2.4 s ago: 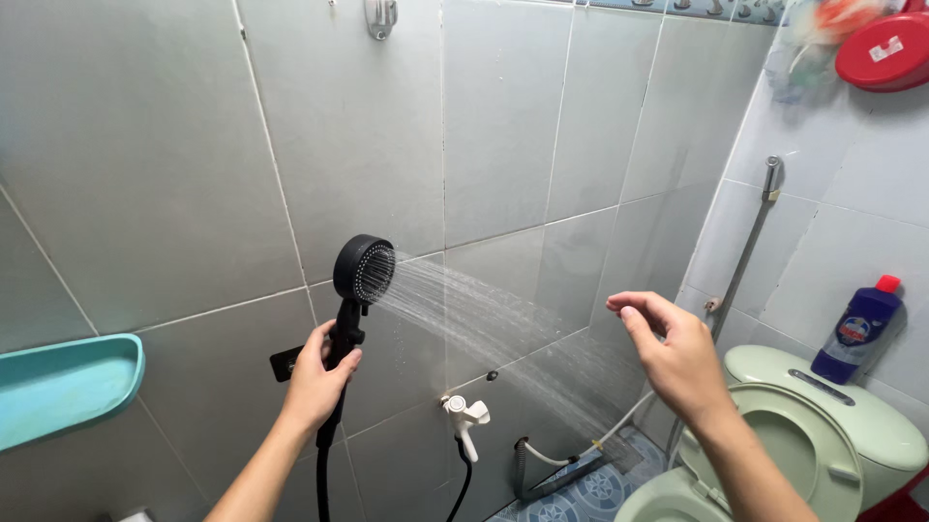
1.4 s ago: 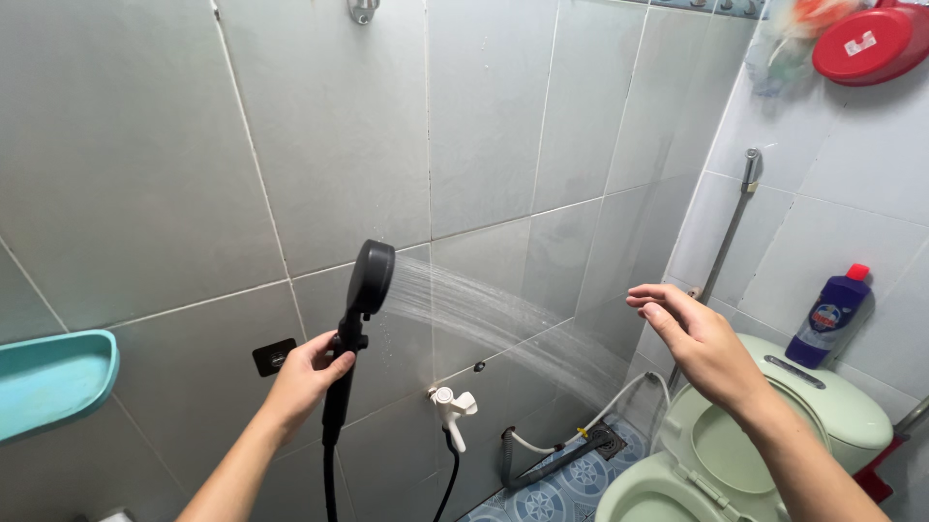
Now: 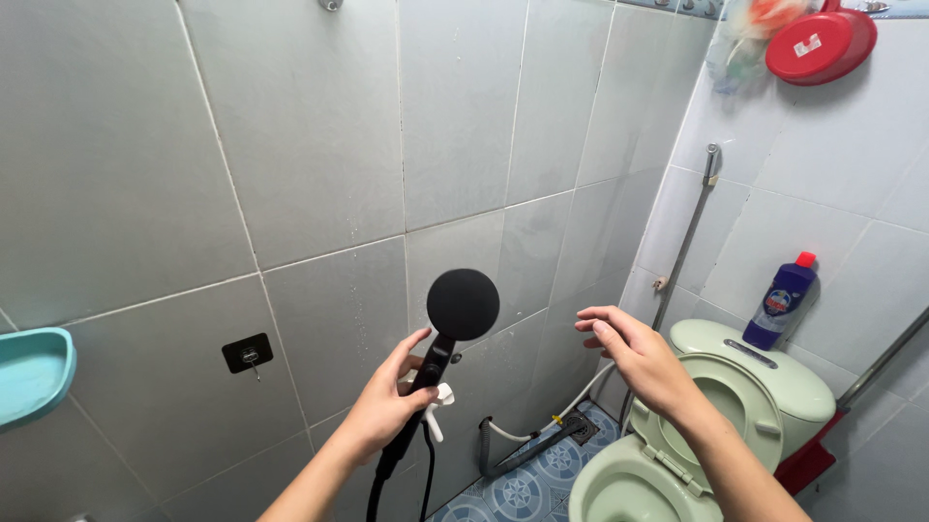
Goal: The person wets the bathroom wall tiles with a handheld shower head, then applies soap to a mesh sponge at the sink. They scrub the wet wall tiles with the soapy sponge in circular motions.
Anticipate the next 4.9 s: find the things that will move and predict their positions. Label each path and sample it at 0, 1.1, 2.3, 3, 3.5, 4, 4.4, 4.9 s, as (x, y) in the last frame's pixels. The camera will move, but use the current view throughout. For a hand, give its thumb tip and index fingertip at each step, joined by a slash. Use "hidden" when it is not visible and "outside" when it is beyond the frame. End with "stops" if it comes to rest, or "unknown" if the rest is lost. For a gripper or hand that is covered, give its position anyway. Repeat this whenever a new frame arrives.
black handheld shower head: (447, 338) (353, 279) (422, 324) (512, 378) (690, 421) (874, 492) (670, 355) (604, 282)
left hand: (436, 394)/(426, 330) (327, 321)/(348, 283) (408, 366)/(428, 346) (470, 393)/(482, 374) (525, 380)/(543, 370) (521, 352)/(548, 347) (415, 316)/(447, 317) (280, 423)/(345, 391)
right hand: (599, 325)/(579, 320) (334, 386)/(339, 365) (400, 405)/(417, 354) (507, 394)/(499, 380) (679, 470)/(670, 440) outside/(840, 509) (681, 405)/(637, 377) (643, 322)/(572, 299)

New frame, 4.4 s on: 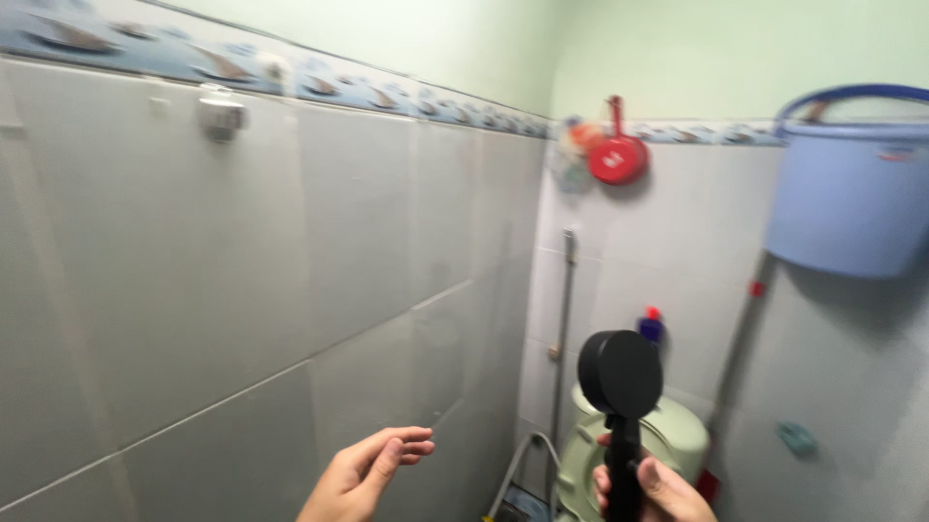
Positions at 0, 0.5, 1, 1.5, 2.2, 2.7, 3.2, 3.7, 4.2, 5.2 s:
black handheld shower head: (624, 413) (598, 369) (697, 328) (680, 353) (656, 371) (674, 328) (661, 321) (671, 280) (696, 203) (656, 220)
left hand: (400, 440)/(428, 431) outside outside outside outside outside/(596, 521) outside unknown
right hand: (651, 456)/(600, 440) (641, 396)/(571, 388) (740, 351)/(662, 354) (727, 382)/(643, 375) (701, 404)/(622, 395) (721, 362)/(628, 360) (707, 348)/(614, 351) (720, 313)/(624, 312) (749, 240)/(638, 238) (656, 287)/(636, 258)

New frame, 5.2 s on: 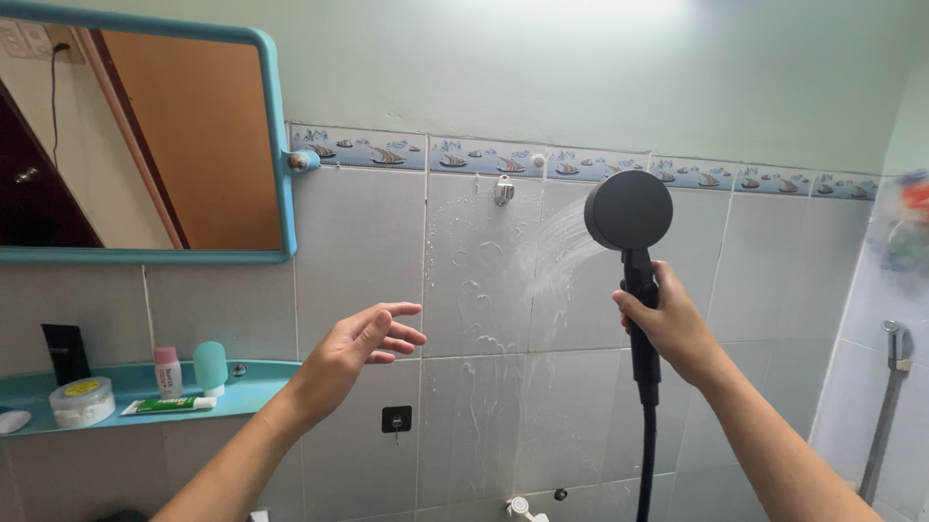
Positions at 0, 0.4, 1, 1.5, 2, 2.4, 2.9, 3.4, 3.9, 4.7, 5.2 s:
black handheld shower head: (634, 255) (615, 252) (645, 252) (669, 240) (625, 213) (600, 200) (670, 209) (648, 222) (608, 247) (590, 308) (611, 314)
left hand: (384, 310)/(419, 312) (377, 309)/(414, 313) (383, 312)/(416, 317) (397, 309)/(428, 315) (393, 302)/(425, 311) (393, 301)/(425, 311) (391, 300)/(423, 310) (392, 303)/(423, 312) (383, 306)/(414, 314) (394, 315)/(424, 324) (412, 317)/(440, 326)
right hand: (616, 296)/(629, 282) (600, 288)/(603, 281) (628, 285)/(631, 281) (647, 273)/(653, 271) (603, 248)/(610, 238) (579, 235)/(586, 230) (646, 240)/(652, 238) (627, 256)/(635, 252) (591, 281)/(595, 273) (578, 339)/(580, 336) (599, 347)/(603, 343)

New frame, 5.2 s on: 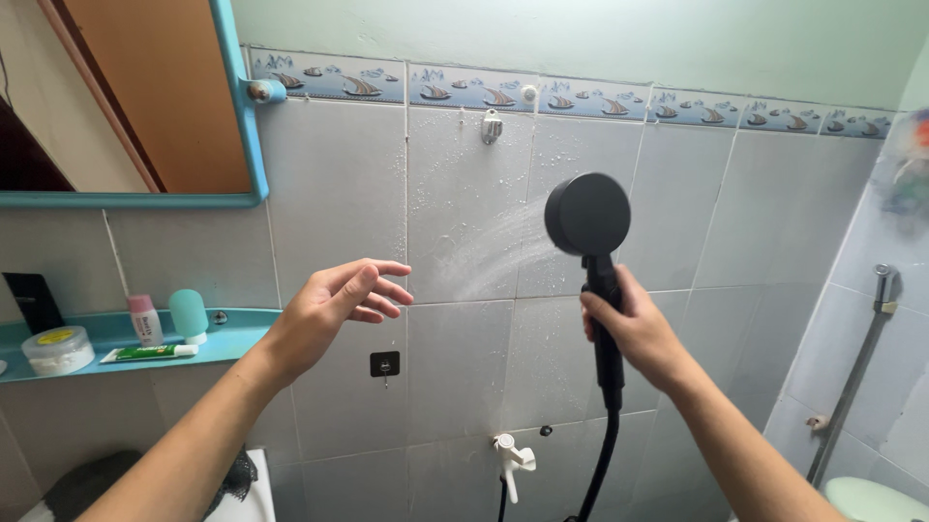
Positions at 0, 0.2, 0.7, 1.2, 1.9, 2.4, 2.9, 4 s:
black handheld shower head: (597, 261) (640, 238) (728, 195) (710, 197) (665, 195) (708, 175) (683, 169) (837, 162)
left hand: (370, 267)/(407, 276) (398, 265)/(430, 275) (484, 264)/(504, 276) (525, 251)/(537, 252) (547, 225)/(554, 224) (585, 229)/(586, 225) (588, 231)/(586, 228) (661, 221)/(663, 224)
right hand: (582, 297)/(587, 292) (625, 273)/(626, 265) (706, 228)/(710, 226) (688, 227)/(689, 225) (647, 221)/(649, 219) (693, 195)/(692, 198) (672, 191)/(669, 191) (815, 183)/(819, 183)

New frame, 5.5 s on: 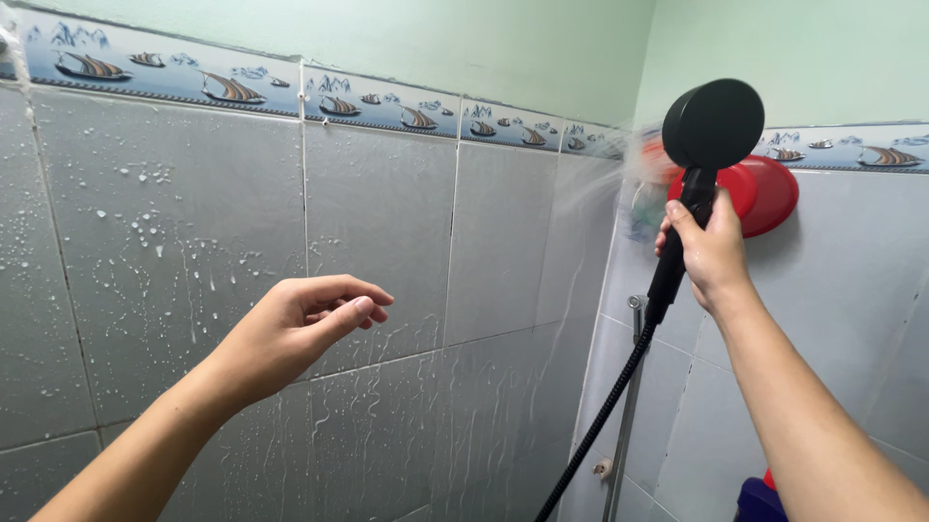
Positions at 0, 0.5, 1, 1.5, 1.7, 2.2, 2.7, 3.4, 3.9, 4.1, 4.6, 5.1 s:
black handheld shower head: (703, 173) (703, 171) (674, 179) (611, 198) (597, 213) (646, 256) (681, 281) (562, 282) (555, 294) (588, 300) (671, 328) (678, 348)
left hand: (369, 307)/(388, 307) (375, 312)/(391, 314) (363, 312)/(387, 306) (352, 311)/(377, 307) (347, 312)/(372, 311) (356, 317)/(379, 315) (364, 324)/(388, 320) (326, 327)/(355, 328) (321, 328)/(351, 328) (323, 330)/(354, 332) (325, 312)/(372, 329) (342, 325)/(384, 337)
right hand: (670, 201)/(681, 199) (670, 201)/(687, 199) (647, 211)/(658, 206) (597, 235)/(595, 220) (583, 251)/(579, 237) (630, 286)/(630, 280) (660, 309)/(668, 312) (549, 317)/(547, 302) (543, 331)/(541, 316) (576, 333)/(576, 323) (651, 355)/(658, 358) (659, 376)/(669, 381)

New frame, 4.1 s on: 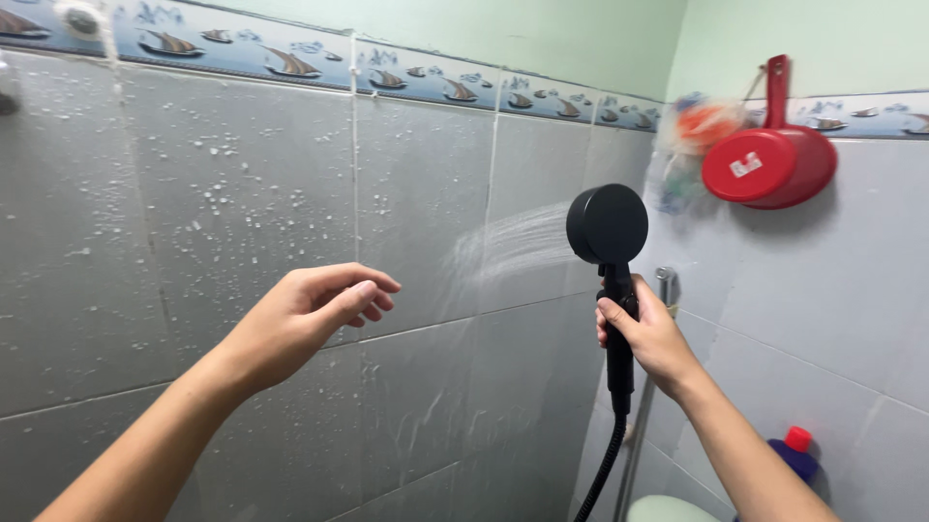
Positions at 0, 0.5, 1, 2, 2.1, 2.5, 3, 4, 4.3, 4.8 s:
black handheld shower head: (614, 268) (694, 297) (700, 316) (540, 336) (523, 337) (437, 348) (301, 380) (320, 386) (446, 372) (615, 381)
left hand: (370, 289)/(395, 293) (373, 272)/(411, 291) (388, 284)/(422, 298) (275, 331)/(323, 340) (261, 340)/(308, 348) (155, 378)/(216, 379) outside/(36, 446) (3, 416)/(84, 420) (177, 384)/(225, 395) (319, 372)/(351, 385)
right hand: (601, 299)/(600, 291) (673, 322)/(679, 326) (680, 343)/(690, 348) (529, 365)/(531, 357) (512, 368)/(515, 361) (429, 384)/(434, 377) (296, 426)/(302, 415) (312, 428)/(322, 427) (437, 409)/(444, 408) (599, 412)/(607, 415)

